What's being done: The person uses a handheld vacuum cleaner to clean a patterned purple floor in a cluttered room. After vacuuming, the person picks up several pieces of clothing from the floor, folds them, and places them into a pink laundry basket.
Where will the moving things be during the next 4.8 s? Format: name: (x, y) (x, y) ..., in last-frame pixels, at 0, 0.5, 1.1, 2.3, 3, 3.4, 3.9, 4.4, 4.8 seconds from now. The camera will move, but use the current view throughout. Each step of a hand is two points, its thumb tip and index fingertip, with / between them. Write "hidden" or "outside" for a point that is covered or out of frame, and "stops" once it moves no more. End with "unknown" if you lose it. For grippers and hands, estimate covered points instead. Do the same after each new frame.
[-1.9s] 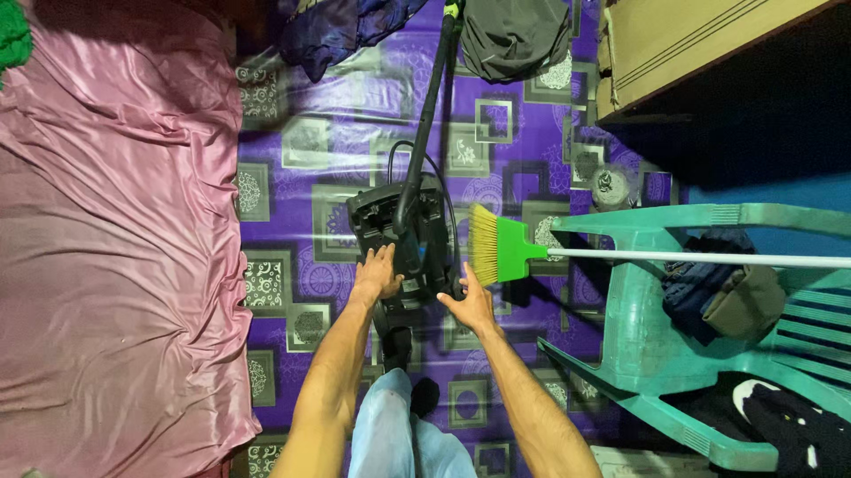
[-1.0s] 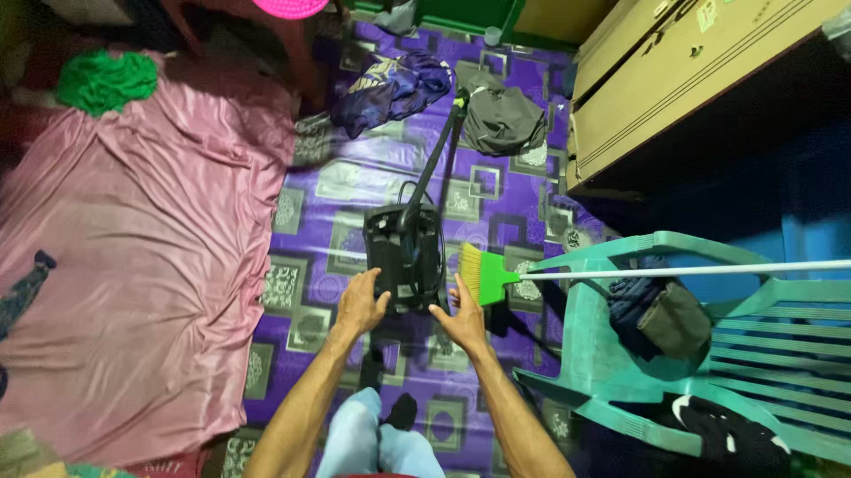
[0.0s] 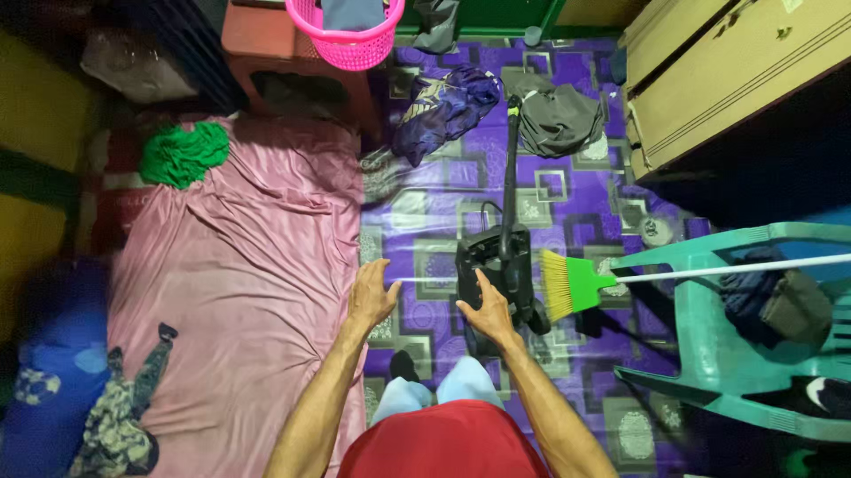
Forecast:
purple printed jersey: (444, 109) (444, 109) (444, 109) (450, 101) (444, 124) (448, 91) (452, 48) (466, 55) (479, 105)
left hand: (397, 284)/(386, 261) (383, 187)/(375, 164) (402, 114)/(398, 94) (452, 124)/(450, 113) (433, 145)/(433, 144) (452, 106)/(449, 101) (465, 54)/(461, 52) outside (456, 43)/(448, 42)
right hand: (459, 304)/(479, 268) (446, 218)/(469, 189) (454, 136)/(477, 110) (472, 136)/(485, 121) (475, 142)/(487, 129) (472, 128)/(486, 118) (467, 90)/(488, 80) (466, 94)/(478, 82) (520, 118)/(510, 114)

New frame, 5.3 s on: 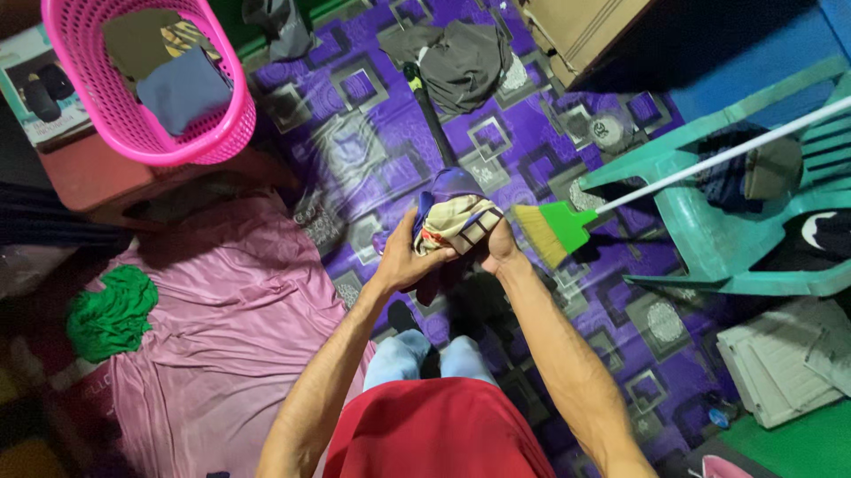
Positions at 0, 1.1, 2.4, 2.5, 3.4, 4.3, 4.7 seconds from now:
black vacuum cleaner with long wand: (476, 299) (476, 299) (476, 299) (476, 299) (478, 276) (500, 287) (483, 291)
purple printed jersey: (455, 223) (645, 187) (611, 103) (603, 110) (541, 163) stops
left hand: (450, 254)/(425, 208) (628, 213)/(597, 183) (595, 123)/(581, 113) (595, 128)/(576, 115) (470, 237)/(460, 229) (506, 289)/(487, 267) (513, 323)/(494, 308)
right hand: (476, 205)/(449, 210) (681, 164)/(656, 166) (628, 98)/(622, 92) (623, 108)/(618, 101) (486, 244)/(492, 228) (528, 284)/(537, 238) (560, 308)/(568, 264)

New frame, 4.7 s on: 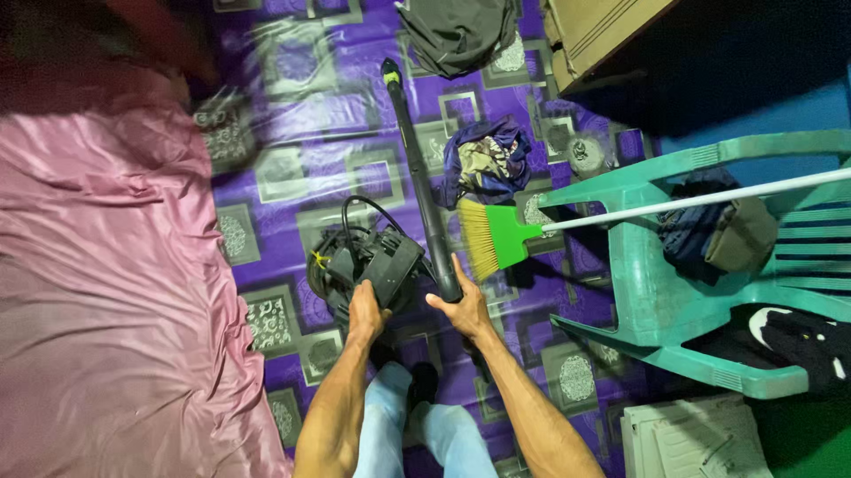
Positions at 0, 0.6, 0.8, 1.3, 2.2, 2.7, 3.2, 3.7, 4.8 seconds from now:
black vacuum cleaner with long wand: (379, 275) (360, 375) (357, 405) (323, 468) (308, 431) (297, 436) (287, 451) stops
left hand: (388, 311)/(371, 289) (339, 402)/(343, 390) (334, 432)/(338, 421) outside (278, 442)/(259, 412) (262, 428)/(256, 418) (267, 447)/(233, 432) outside/(325, 464) (387, 254)/(365, 236)
right hand: (428, 299)/(455, 254) (411, 440)/(436, 380) outside/(412, 424) outside outside/(312, 431) outside/(311, 439) outside/(325, 435) (415, 466)/(440, 418) (481, 252)/(505, 202)

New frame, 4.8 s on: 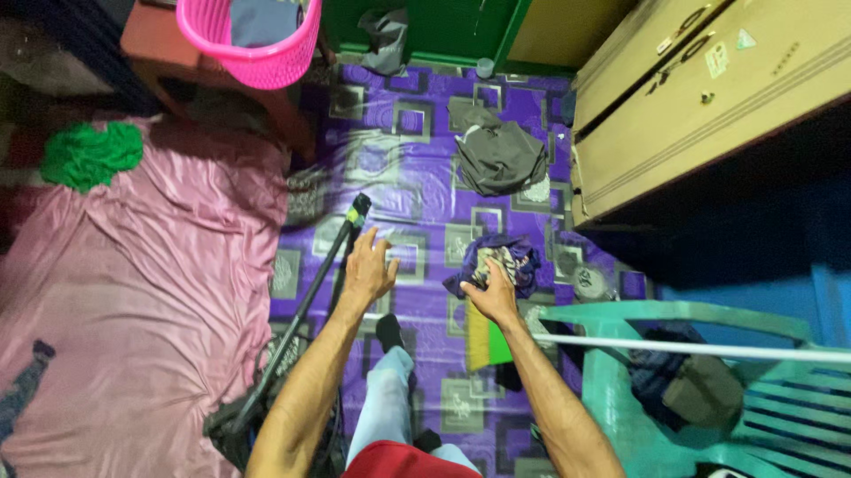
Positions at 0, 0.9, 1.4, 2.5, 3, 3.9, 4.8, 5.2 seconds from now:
grey tote bag: (386, 40) (386, 40) (386, 40) (386, 40) (409, 31) (409, 47) (407, 65) (406, 74)
left hand: (398, 260)/(388, 246) (406, 95)/(399, 88) (428, 37)/(422, 32) (421, 17)/(414, 10) (421, 30)/(415, 19) (420, 38)/(418, 37) (426, 63)/(424, 62) (422, 61)/(418, 61)
right hand: (463, 284)/(488, 257) (471, 130)/(488, 118) (464, 57)/(476, 46) (443, 27)/(451, 12) (451, 35)/(461, 24) (443, 39)/(451, 30) (426, 57)/(428, 43) (428, 64)/(427, 56)

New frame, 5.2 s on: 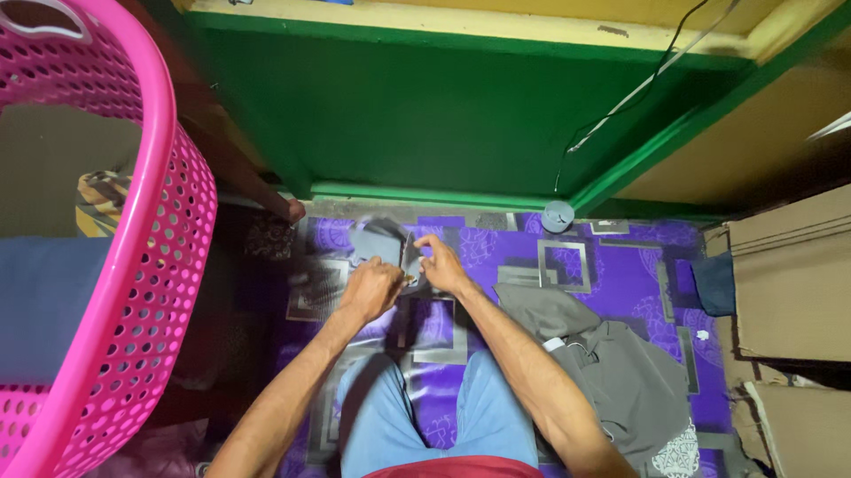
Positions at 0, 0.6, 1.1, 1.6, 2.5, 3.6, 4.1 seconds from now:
grey tote bag: (383, 252) (382, 255) (383, 283) (420, 297) (554, 234) (645, 200) (601, 192)
left hand: (404, 285)/(395, 284) (412, 299)/(403, 297) (389, 311)/(390, 295) (377, 293)/(388, 276) (499, 207)/(491, 205) (610, 188)/(585, 159) (551, 185)/(531, 149)
right hand: (421, 258)/(419, 241) (415, 273)/(394, 250) (439, 279)/(441, 272) (467, 315)/(469, 310) (616, 217)/(617, 210) (689, 193)/(712, 170) (601, 184)/(622, 150)

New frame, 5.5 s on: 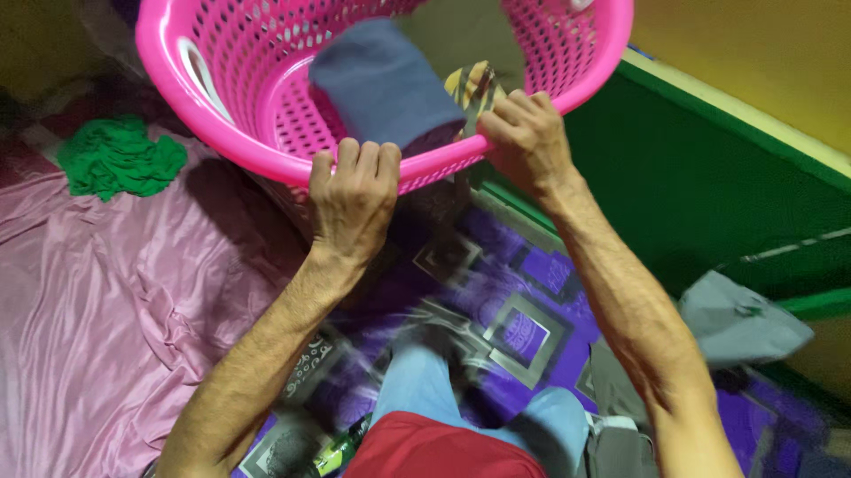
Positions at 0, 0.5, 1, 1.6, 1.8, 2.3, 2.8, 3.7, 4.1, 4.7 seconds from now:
pink laundry basket: (386, 73) (526, 141) (572, 240) (536, 296) (523, 309) (530, 283) (537, 246) (584, 267) stops
left hand: (386, 162)/(382, 165) (471, 228)/(465, 234) (501, 277)/(497, 275) (456, 320)/(461, 311) (465, 373)/(465, 344) (482, 341)/(476, 322) (487, 302)/(482, 283) (509, 295)/(512, 265) (536, 335)/(544, 300) (606, 437)/(631, 415)
right hand: (476, 135)/(493, 136) (573, 228)/(583, 230) (567, 319)/(572, 314) (516, 373)/(515, 357) (535, 409)/(534, 393) (540, 377)/(535, 362) (538, 342)/(535, 326) (648, 370)/(667, 348) (754, 465)/(800, 452) outside

